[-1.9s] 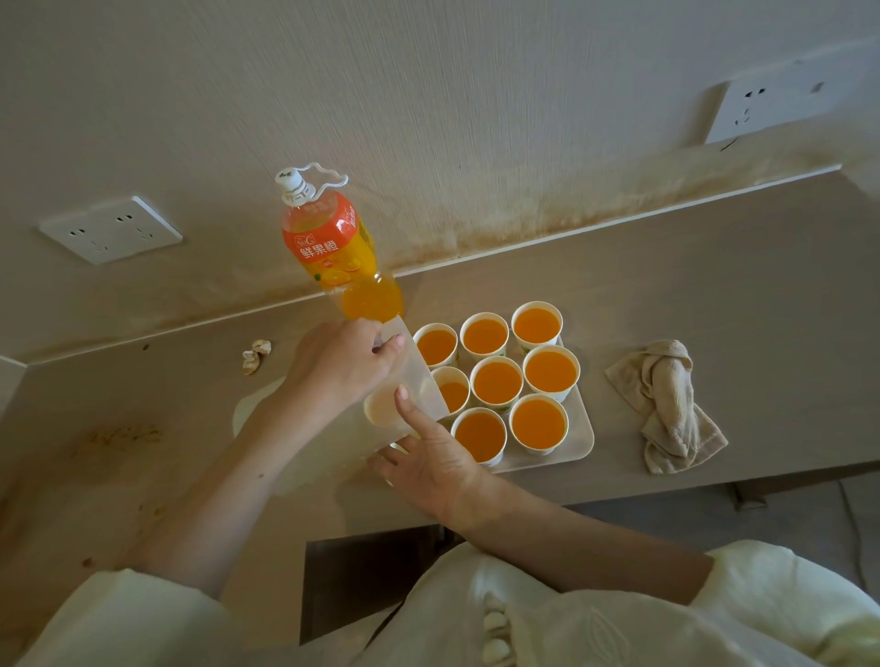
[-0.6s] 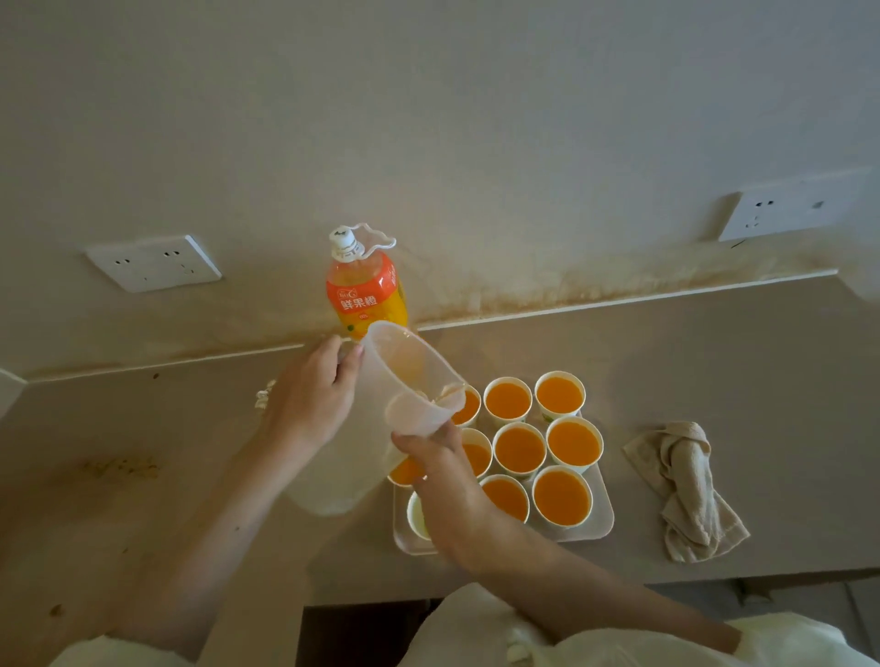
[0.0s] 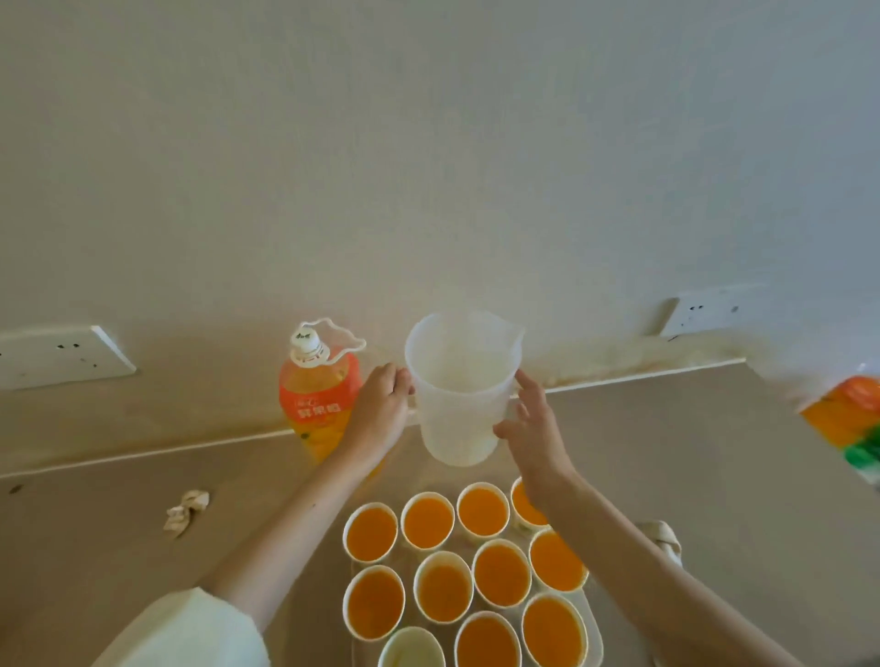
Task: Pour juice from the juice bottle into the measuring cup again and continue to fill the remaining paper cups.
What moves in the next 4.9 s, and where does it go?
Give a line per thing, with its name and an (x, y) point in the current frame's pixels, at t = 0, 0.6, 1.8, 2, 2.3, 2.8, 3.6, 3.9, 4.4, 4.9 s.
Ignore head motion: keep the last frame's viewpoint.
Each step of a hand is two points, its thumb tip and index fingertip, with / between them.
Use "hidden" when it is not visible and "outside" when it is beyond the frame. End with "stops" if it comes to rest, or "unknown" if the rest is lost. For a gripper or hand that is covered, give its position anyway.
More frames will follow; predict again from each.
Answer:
large orange juice bottle: (325, 408) (325, 408) (331, 418) (331, 421) (332, 419) (333, 417) (330, 417) (330, 419) (343, 418) (314, 408)
small white bottle cap: (305, 340) (305, 340) (308, 337) (311, 339) (308, 337) (272, 343) (312, 549) stops
left hand: (401, 370)/(409, 390) (414, 395)/(419, 408) (318, 339)/(317, 341) (325, 331)/(311, 332) (327, 333)/(299, 338) (289, 336)/(275, 337) (312, 554)/(310, 529) (335, 485)/(283, 447) (359, 446)/(336, 403) (339, 440)/(302, 365)
right hand: (494, 436)/(506, 371) (493, 441)/(493, 391) (315, 409)/(327, 354) (319, 410)/(325, 358) (317, 406)/(328, 352) (315, 408)/(326, 354) (316, 407)/(330, 353) (321, 407)/(345, 343) (336, 408)/(360, 343) (369, 377)/(382, 340)

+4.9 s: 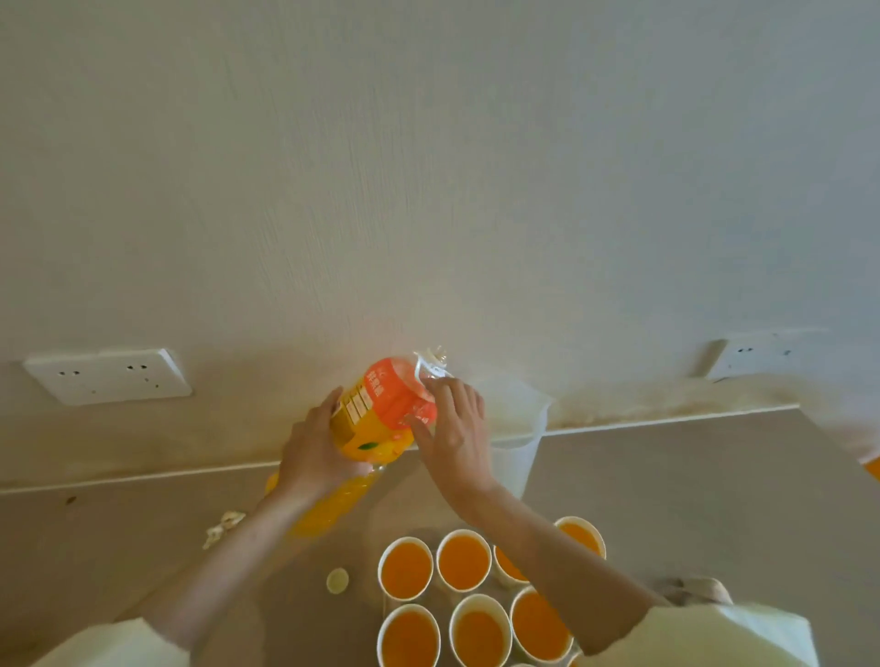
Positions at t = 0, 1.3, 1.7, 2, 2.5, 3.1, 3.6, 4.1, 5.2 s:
left hand: (377, 471)/(344, 393) (364, 480)/(366, 388) (365, 476)/(367, 385) (365, 476)/(370, 384) (366, 475)/(371, 382) (365, 471)/(372, 379) stops
right hand: (412, 410)/(427, 374) (416, 438)/(428, 385) (419, 442)/(431, 384) (420, 440)/(432, 383) (422, 438)/(433, 382) stops

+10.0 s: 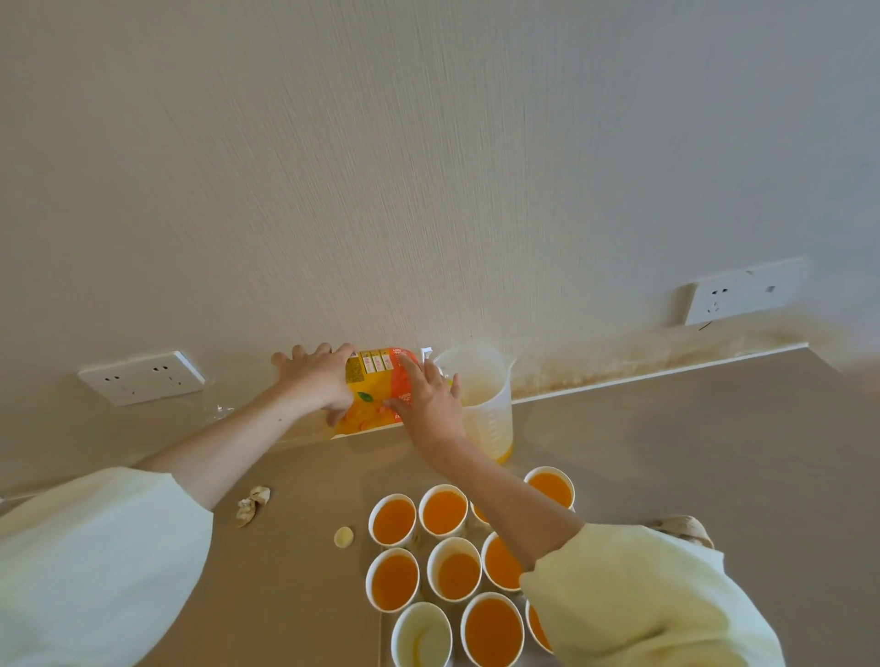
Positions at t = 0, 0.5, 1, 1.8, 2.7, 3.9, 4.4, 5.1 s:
large orange juice bottle: (331, 393) (332, 392) (330, 393) (326, 420) (339, 427) (352, 418) stops
small white bottle cap: (344, 536) (344, 536) (344, 536) (344, 536) (344, 536) (292, 439) (300, 348) (317, 349)
left hand: (334, 422)/(349, 347) (333, 421)/(348, 346) (333, 423)/(347, 346) (353, 450)/(332, 377) (351, 455)/(322, 408) (310, 443)/(303, 432) (309, 343)/(303, 334) (308, 359)/(329, 348)
right hand: (385, 395)/(403, 348) (386, 394)/(403, 347) (386, 394)/(403, 348) (377, 420)/(386, 360) (335, 437)/(350, 380) (339, 421)/(371, 363) (327, 414)/(340, 372) (329, 418)/(344, 367)

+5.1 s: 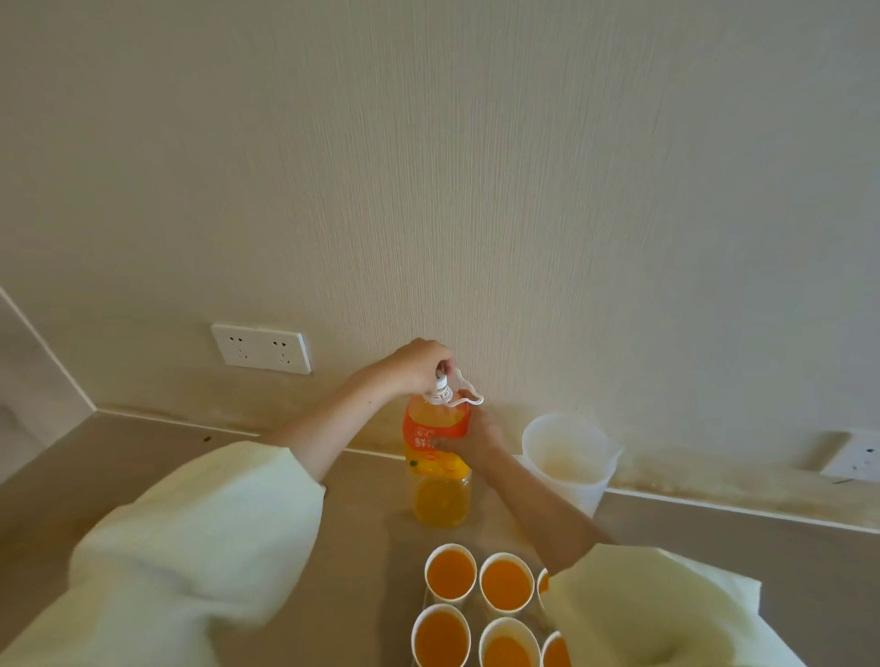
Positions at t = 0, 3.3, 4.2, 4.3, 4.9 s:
left hand: (425, 383)/(446, 378) (451, 382)/(441, 379) (447, 376)/(453, 362) (470, 381)/(476, 370) (515, 479)/(507, 453)
right hand: (423, 445)/(446, 398) (427, 443)/(441, 402) (440, 438)/(456, 415) (475, 422)/(488, 394) (576, 522)/(628, 473)

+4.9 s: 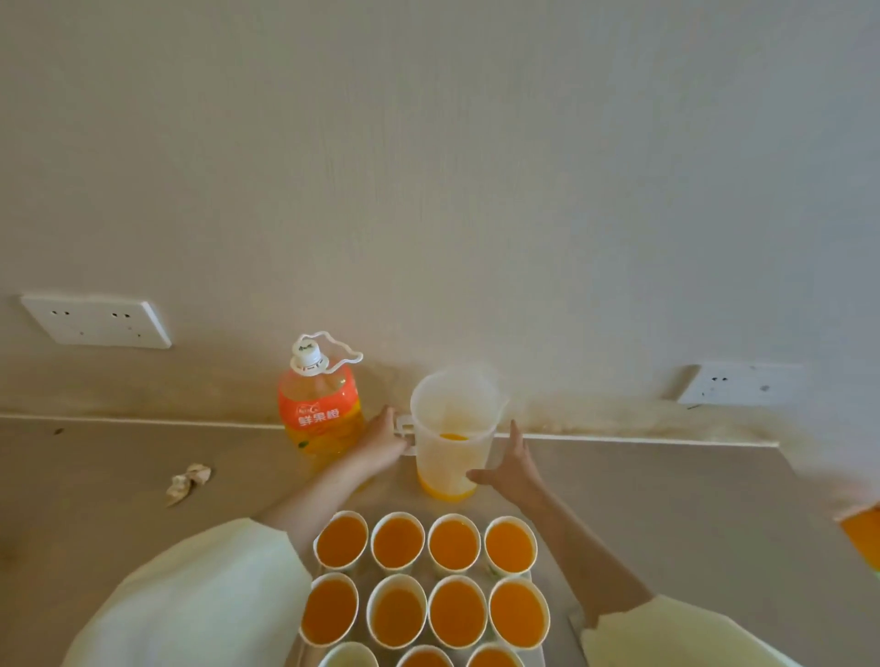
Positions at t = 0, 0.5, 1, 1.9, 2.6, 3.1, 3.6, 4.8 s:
translucent plastic measuring jug: (455, 433) (471, 409) (453, 419) outside outside outside outside outside
left hand: (407, 440)/(402, 415) (417, 403)/(415, 407) (411, 405)/(409, 411) (140, 635)/outside outside outside outside (241, 659)/outside
right hand: (466, 474)/(516, 421) (458, 448)/(502, 400) (455, 435)/(478, 385) outside/(270, 654) outside outside outside outside

